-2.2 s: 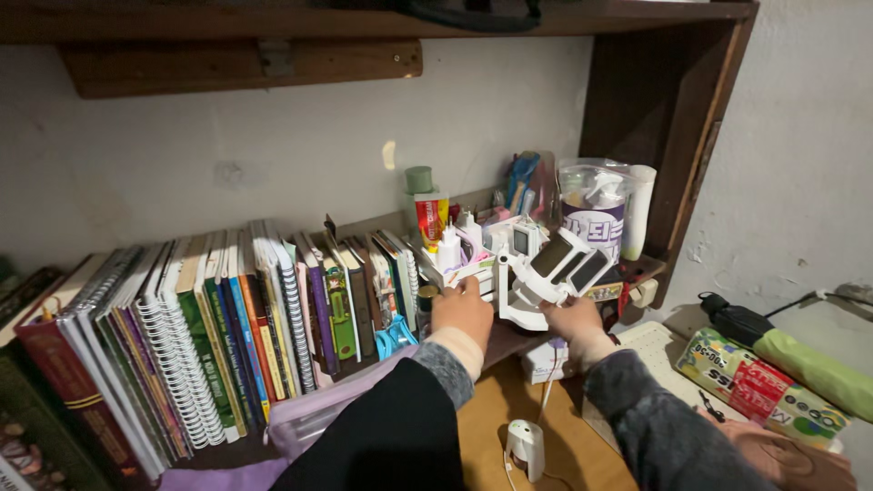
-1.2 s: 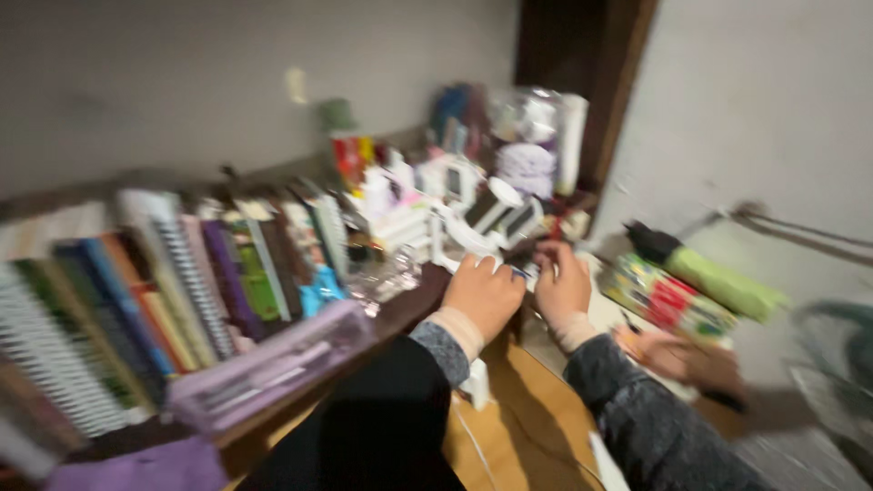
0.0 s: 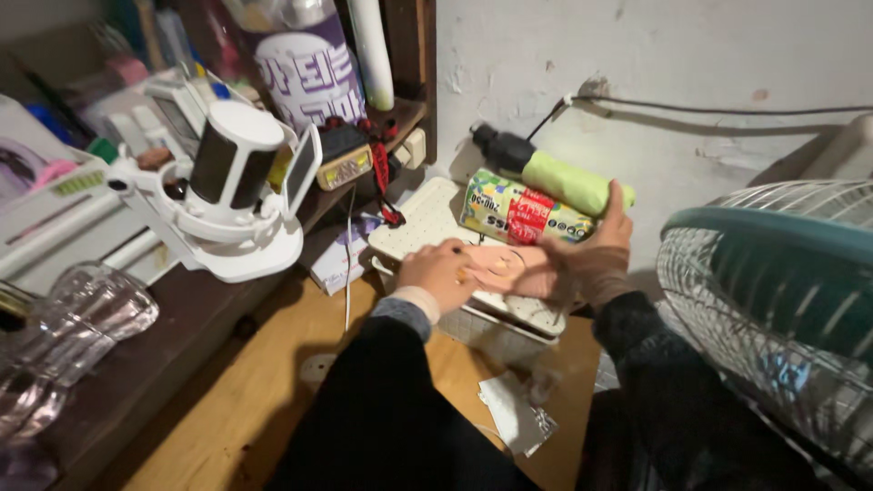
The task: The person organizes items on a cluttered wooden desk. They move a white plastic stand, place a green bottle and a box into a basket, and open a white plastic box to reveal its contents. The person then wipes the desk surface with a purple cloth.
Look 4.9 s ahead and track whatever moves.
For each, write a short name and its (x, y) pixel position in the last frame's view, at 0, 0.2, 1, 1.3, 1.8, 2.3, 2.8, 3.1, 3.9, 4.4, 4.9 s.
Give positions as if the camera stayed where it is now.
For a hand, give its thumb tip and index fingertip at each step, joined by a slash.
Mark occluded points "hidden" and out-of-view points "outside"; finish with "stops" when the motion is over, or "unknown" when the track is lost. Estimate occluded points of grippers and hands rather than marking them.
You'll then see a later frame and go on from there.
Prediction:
green folded umbrella: (557, 175) (551, 179) (493, 212) (428, 328) hidden hidden hidden hidden hidden hidden hidden
colorful tissue pack: (527, 215) (527, 216) (534, 199) (483, 259) hidden hidden hidden hidden hidden hidden hidden
pink pouch: (510, 270) (506, 269) (486, 283) (405, 395) hidden hidden hidden hidden hidden hidden hidden
left hand: (474, 282)/(475, 270) (485, 278)/(463, 270) (460, 268)/(453, 238) (390, 323)/(388, 290) unknown
right hand: (539, 243)/(617, 186) (545, 226)/(617, 182) (514, 259)/(540, 213) (492, 351)/(494, 307) unknown

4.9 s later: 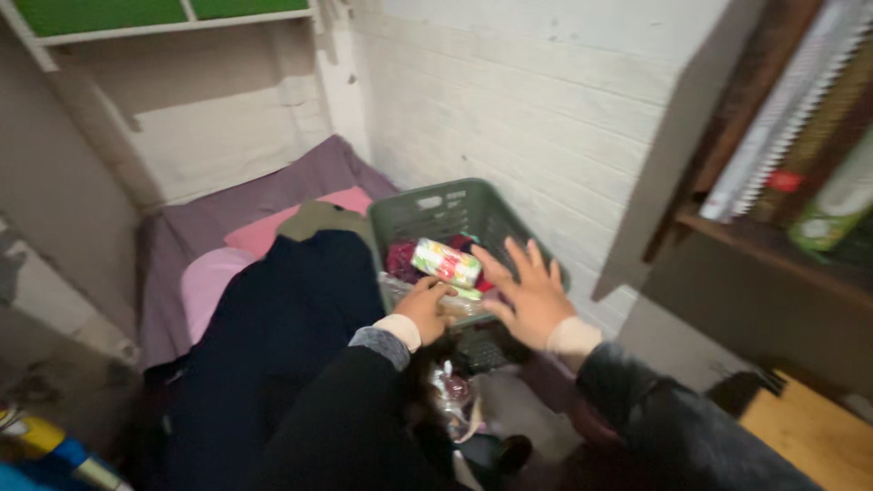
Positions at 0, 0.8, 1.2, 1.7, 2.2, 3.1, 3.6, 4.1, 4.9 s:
left hand: (451, 321)/(454, 293) outside unknown
right hand: (490, 308)/(484, 267) outside unknown

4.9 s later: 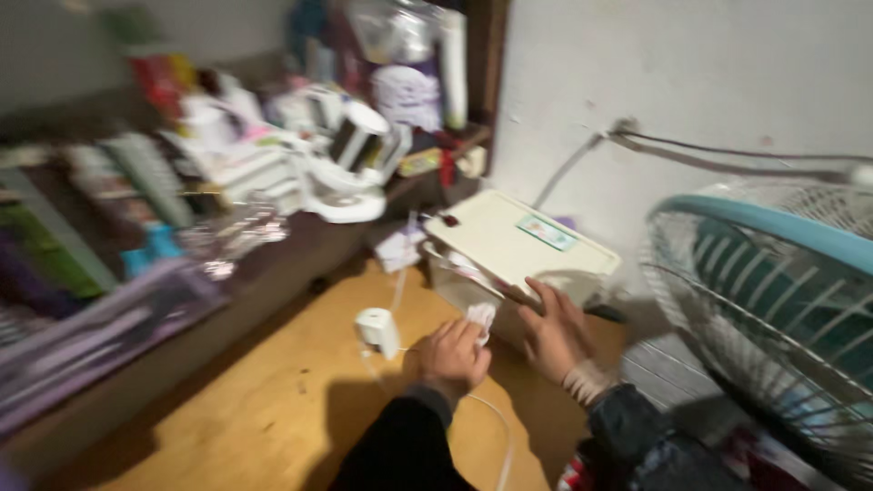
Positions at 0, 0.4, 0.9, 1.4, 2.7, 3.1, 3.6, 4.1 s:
white plastic storage box: (491, 293) (491, 293) (491, 296) (502, 298) (438, 373) (411, 370) stops
white perforated lid: (521, 245) (505, 275) (514, 245) (521, 239) (439, 336) (447, 344) stops
crumpled white tissue: (479, 319) (340, 230) (317, 216) (300, 206) stops
small green-edged packet: (546, 232) (546, 232) (546, 232) (546, 232) (482, 279) (469, 298) (457, 330) (141, 245)
left hand: (481, 345)/(481, 337) (339, 283)/(338, 266) (325, 212)/(323, 205) (440, 310)/(441, 291) (479, 407)/(463, 372) (463, 405)/(462, 375) (423, 374)/(427, 340) (3, 316)/(16, 291)
right hand: (526, 335)/(517, 309) (365, 301)/(360, 262) (501, 297)/(498, 282) (533, 289)/(525, 297) (489, 306)/(491, 289) (452, 324)/(454, 308) (456, 342)/(448, 324) (237, 371)/(228, 323)

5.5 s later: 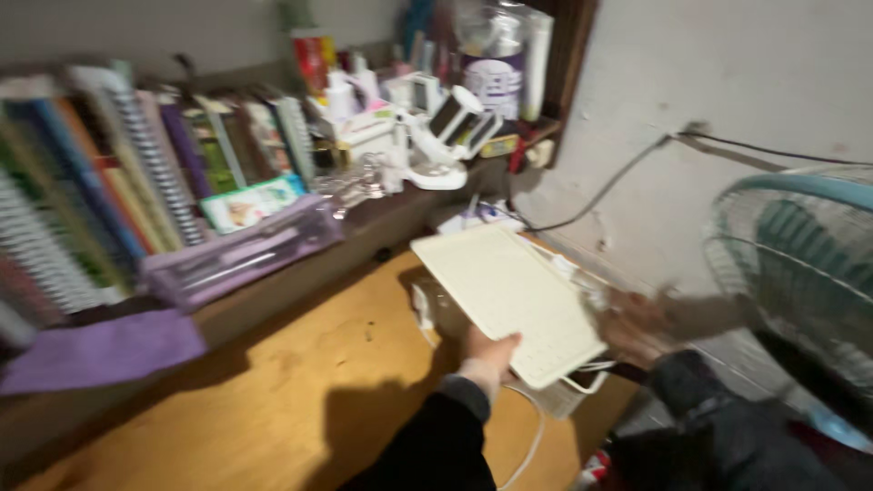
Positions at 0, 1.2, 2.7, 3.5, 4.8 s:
white plastic storage box: (525, 341) (514, 392) outside outside outside
white perforated lid: (509, 300) (519, 345) outside outside outside
left hand: (522, 332)/(510, 320) (475, 373)/(470, 385) outside outside outside
right hand: (633, 301)/(622, 297) (591, 337)/(599, 350) outside outside outside

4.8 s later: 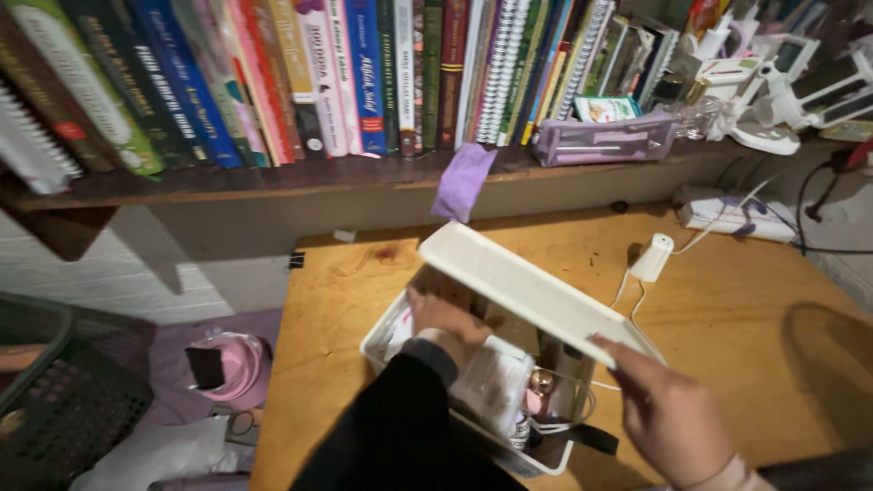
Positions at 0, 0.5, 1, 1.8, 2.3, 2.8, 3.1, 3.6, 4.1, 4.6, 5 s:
white plastic storage box: (480, 375) (480, 375) (480, 375) (480, 375) (480, 375) (480, 375) (480, 375) (480, 375) (462, 398) stops
white perforated lid: (539, 297) (538, 295) (543, 295) (540, 300) (503, 328) (498, 314) (488, 347) (483, 358) (474, 359) stops
left hand: (508, 330)/(477, 288) (507, 341)/(460, 313) (511, 337)/(489, 305) (528, 426)/(545, 401) (543, 439)/(547, 420) (441, 397)/(442, 397) (411, 330)/(400, 304) (410, 330)/(404, 300) (367, 338)/(383, 301) (378, 332)/(374, 325) (374, 335)/(366, 335)
right hand: (617, 376)/(599, 342) (616, 373)/(600, 338) (625, 388)/(606, 343) (626, 390)/(605, 352) (594, 410)/(559, 373) (535, 399)/(517, 353) (515, 448)/(485, 405) (517, 377)/(514, 341) (494, 414)/(503, 353) (492, 412)/(505, 352) (485, 405)/(497, 350)

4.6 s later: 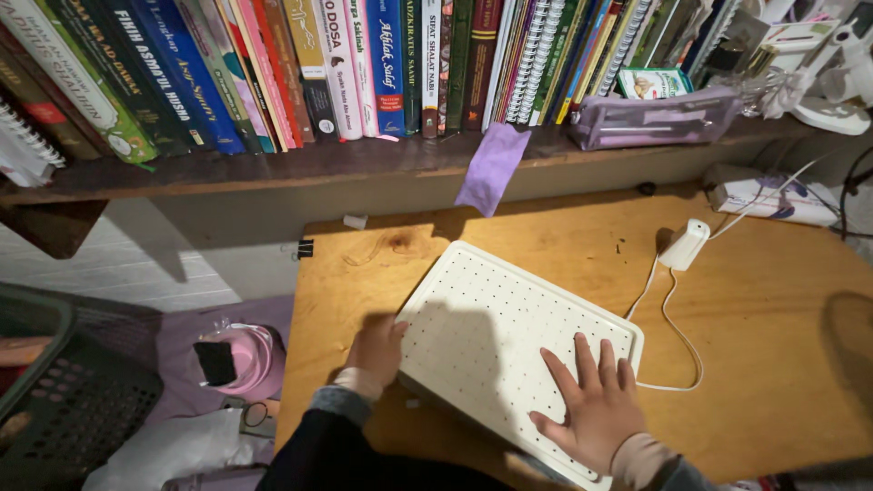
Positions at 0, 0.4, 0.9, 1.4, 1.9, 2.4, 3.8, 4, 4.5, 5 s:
white plastic storage box: (498, 398) (498, 401) (498, 402) (517, 403) (524, 399) (523, 394) outside outside outside outside
white perforated lid: (516, 357) (510, 357) (512, 357) (518, 366) (521, 370) (526, 365) outside outside outside outside
left hand: (404, 324)/(399, 316) (400, 329)/(391, 328) (396, 335)/(388, 339) (442, 355)/(412, 319) (482, 334)/(450, 284) (430, 321)/(411, 302) outside outside outside outside
right hand: (536, 417)/(549, 351) (529, 410)/(541, 349) (528, 410)/(541, 350) (566, 369)/(563, 340) (562, 349)/(597, 302) (609, 336)/(630, 331) outside outside outside outside

